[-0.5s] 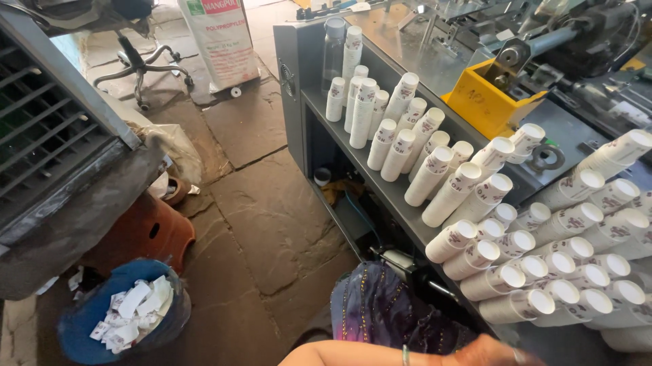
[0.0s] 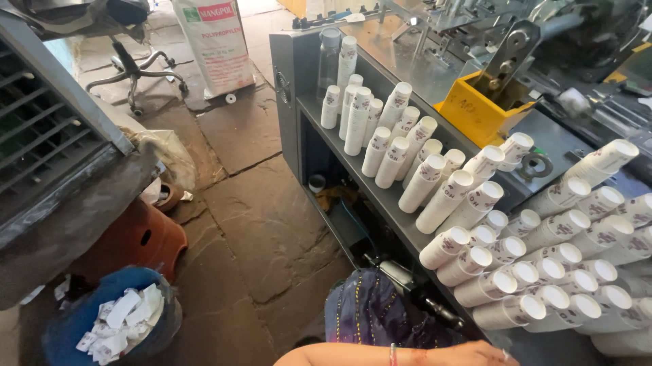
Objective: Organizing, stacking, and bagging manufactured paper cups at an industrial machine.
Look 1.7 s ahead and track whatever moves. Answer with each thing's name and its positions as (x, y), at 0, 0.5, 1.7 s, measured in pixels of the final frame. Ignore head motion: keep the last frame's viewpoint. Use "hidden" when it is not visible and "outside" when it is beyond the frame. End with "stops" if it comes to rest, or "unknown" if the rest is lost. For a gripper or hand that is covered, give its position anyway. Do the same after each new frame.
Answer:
clear plastic sleeve of paper cups: hidden outside (502, 358)

